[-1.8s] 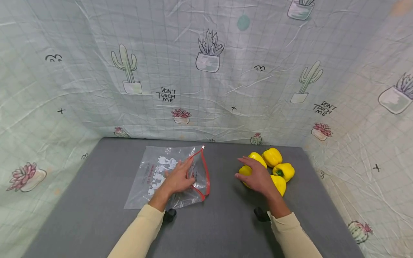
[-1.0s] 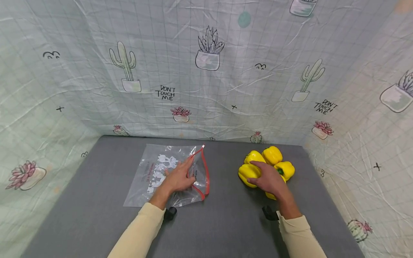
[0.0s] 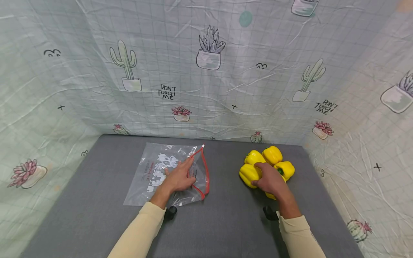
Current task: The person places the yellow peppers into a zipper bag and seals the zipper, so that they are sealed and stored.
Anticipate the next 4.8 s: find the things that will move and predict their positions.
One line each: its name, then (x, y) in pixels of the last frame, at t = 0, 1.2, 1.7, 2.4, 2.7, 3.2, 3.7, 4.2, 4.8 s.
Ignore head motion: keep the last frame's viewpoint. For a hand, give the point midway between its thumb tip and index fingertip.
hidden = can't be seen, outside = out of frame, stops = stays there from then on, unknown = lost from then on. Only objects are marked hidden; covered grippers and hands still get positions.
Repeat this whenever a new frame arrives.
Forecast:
yellow bell pepper: (250, 176) (249, 175) (246, 175) (241, 173) (240, 172) (237, 172) (232, 171) (227, 171) (219, 170)
right hand: (252, 175) (251, 174) (248, 173) (243, 171) (241, 170) (239, 170) (234, 170) (230, 170) (221, 170)

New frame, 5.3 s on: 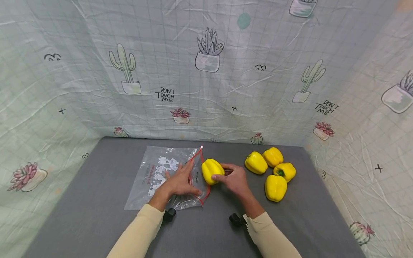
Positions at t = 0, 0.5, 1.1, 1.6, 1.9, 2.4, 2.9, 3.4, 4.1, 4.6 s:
yellow bell pepper: (213, 171) (211, 168) (205, 169) (205, 167) (204, 167) (203, 166) (202, 165) (200, 165) stops
right hand: (215, 171) (213, 167) (206, 168) (206, 167) (205, 166) (204, 164) (201, 166) (202, 165) (198, 163) (199, 163)

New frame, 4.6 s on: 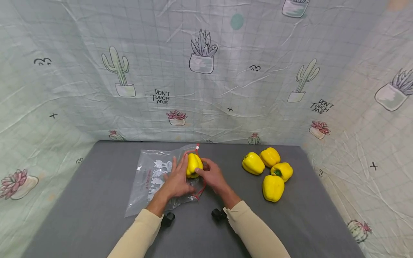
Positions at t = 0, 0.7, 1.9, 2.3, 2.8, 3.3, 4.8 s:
yellow bell pepper: (194, 166) (193, 165) (190, 163) (189, 163) stops
left hand: (190, 172) (191, 173) (186, 166) (184, 164) (183, 162) stops
right hand: (196, 165) (194, 164) (195, 162) (192, 162) (191, 162) (190, 163) (212, 156)

